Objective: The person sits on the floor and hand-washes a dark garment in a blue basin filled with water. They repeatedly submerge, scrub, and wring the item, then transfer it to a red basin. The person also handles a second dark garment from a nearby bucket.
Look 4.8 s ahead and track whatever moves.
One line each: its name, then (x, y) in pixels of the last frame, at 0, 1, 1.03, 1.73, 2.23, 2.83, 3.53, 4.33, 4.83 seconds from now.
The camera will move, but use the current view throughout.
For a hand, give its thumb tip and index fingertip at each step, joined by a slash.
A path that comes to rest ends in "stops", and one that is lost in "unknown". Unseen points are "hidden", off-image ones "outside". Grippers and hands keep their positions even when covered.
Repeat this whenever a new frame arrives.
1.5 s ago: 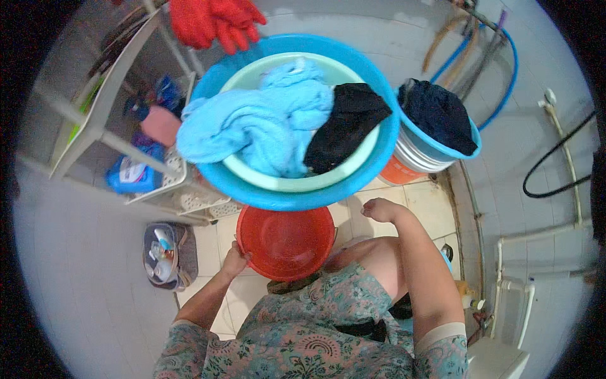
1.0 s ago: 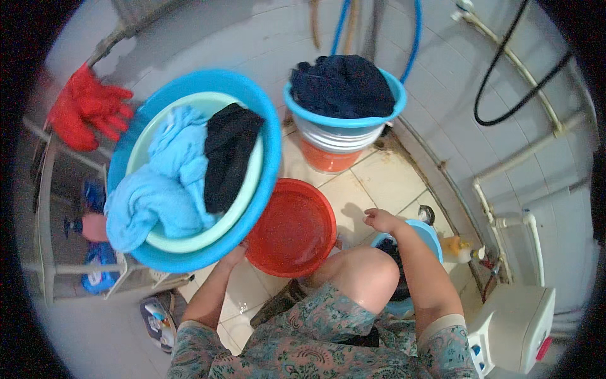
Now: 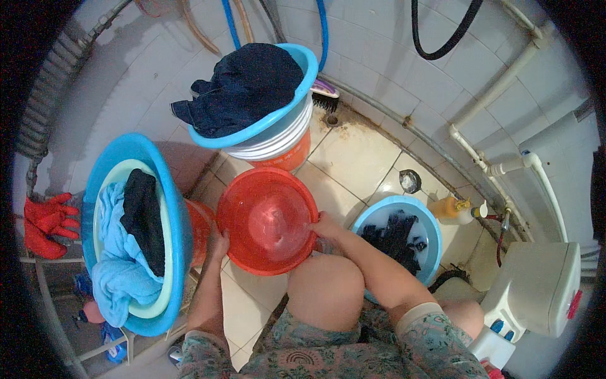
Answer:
red plastic basin: (267, 221) (341, 196) (341, 197) (339, 195) (339, 195) (339, 195) (339, 195) hidden hidden
light blue basin with scalloped rim: (397, 246) (397, 246) (397, 246) (399, 252) (395, 257) (430, 255) (385, 205) (345, 191) (342, 193)
left hand: (224, 229)/(214, 217) (296, 180)/(288, 164) (296, 180)/(289, 164) (355, 269)/(348, 261) (347, 260)/(335, 249) (386, 250)/(380, 240) (316, 166)/(315, 152) (269, 159)/(276, 161) (302, 184)/(309, 191)
right hand: (301, 221)/(311, 214) (380, 221)/(384, 217) (384, 221)/(387, 218) (438, 246)/(445, 247) (436, 241)/(439, 247) (476, 241)/(477, 245) (454, 191)/(456, 200) (426, 178)/(416, 190) (387, 184)/(373, 186)

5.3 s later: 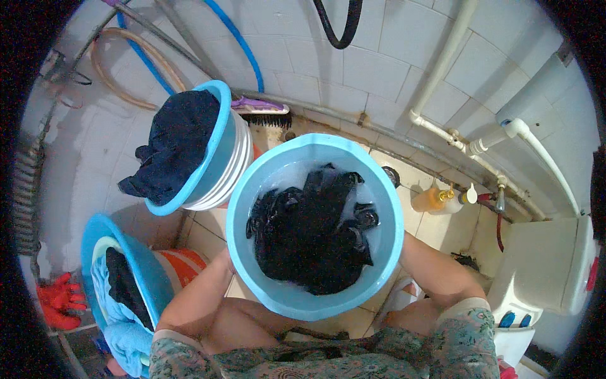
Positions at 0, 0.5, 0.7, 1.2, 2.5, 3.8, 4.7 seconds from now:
light blue basin with scalloped rim: (315, 226) (352, 232) stops
left hand: (272, 223)/(282, 228) (292, 206)/(300, 212) (296, 199)/(303, 205) (268, 188)/(271, 190) (298, 233)/(291, 210) (294, 215)/(292, 199) (293, 223)/(292, 203)
right hand: (347, 193)/(334, 197) (399, 228)/(384, 228) (406, 231)/(392, 230) (447, 219)/(446, 208) (376, 251)/(372, 239) (382, 269)/(378, 258) (383, 262)/(379, 252)

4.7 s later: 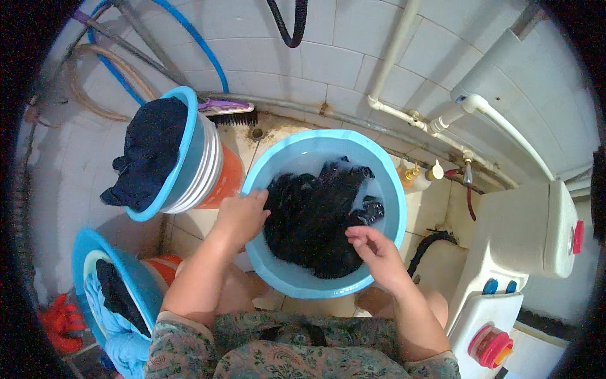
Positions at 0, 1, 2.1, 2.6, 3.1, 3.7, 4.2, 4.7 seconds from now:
wet black garment: (315, 218) (324, 209) (334, 214) (325, 229) (328, 233) (321, 244) (306, 220) (319, 233)
left hand: (267, 213)/(264, 195) (320, 242)/(322, 197) (333, 203)/(330, 194) (314, 228)/(319, 209) (283, 263)/(295, 250) (321, 210)/(326, 183) (262, 182)/(285, 160) (309, 188)/(329, 176)
right hand: (355, 241)/(350, 232) (327, 250)/(336, 199) (351, 203)/(357, 190) (352, 239)/(341, 219) (367, 198)/(360, 183) (338, 220)/(335, 187) (349, 204)/(337, 189) (308, 207)/(328, 165)

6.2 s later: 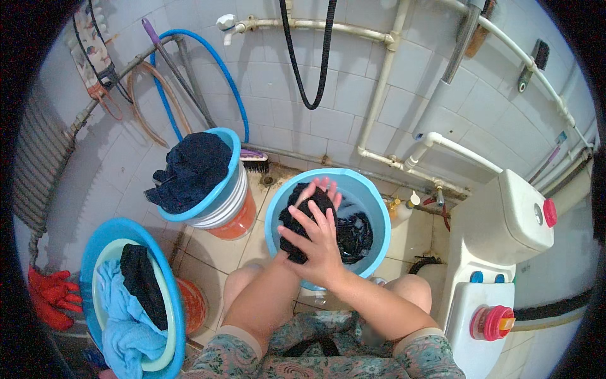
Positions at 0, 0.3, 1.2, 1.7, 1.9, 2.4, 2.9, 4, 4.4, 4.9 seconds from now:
wet black garment: (312, 223) (323, 225) (327, 218) (324, 223) (330, 224) (324, 224) (324, 223) (326, 222) (331, 220) (326, 201)
left hand: (298, 185)/(308, 179) (316, 202)/(330, 190) (316, 195)/(339, 204) (314, 206)/(328, 205) (320, 198)/(332, 200) (314, 192)/(340, 205) (315, 207)/(327, 203) (315, 205)/(319, 202) (335, 222)/(340, 210) (284, 196)/(291, 170)
right hand: (290, 249)/(288, 225) (315, 223)/(309, 209) (340, 210)/(345, 202) (328, 207)/(330, 208) (341, 200)/(339, 197) (320, 223)/(326, 220) (317, 219)/(314, 211) (318, 217)/(315, 205) (325, 237)/(335, 201) (375, 183)/(378, 173)

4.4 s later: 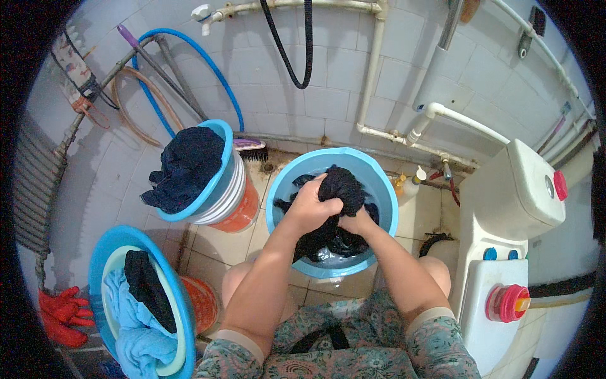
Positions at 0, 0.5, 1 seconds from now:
wet black garment: (336, 204) (329, 184) (334, 217)
left hand: (339, 206)/(343, 192) (283, 183)/(288, 155) (320, 227)/(315, 197)
right hand: (332, 221)/(339, 184) (379, 161)/(381, 151) (356, 217)/(348, 191)

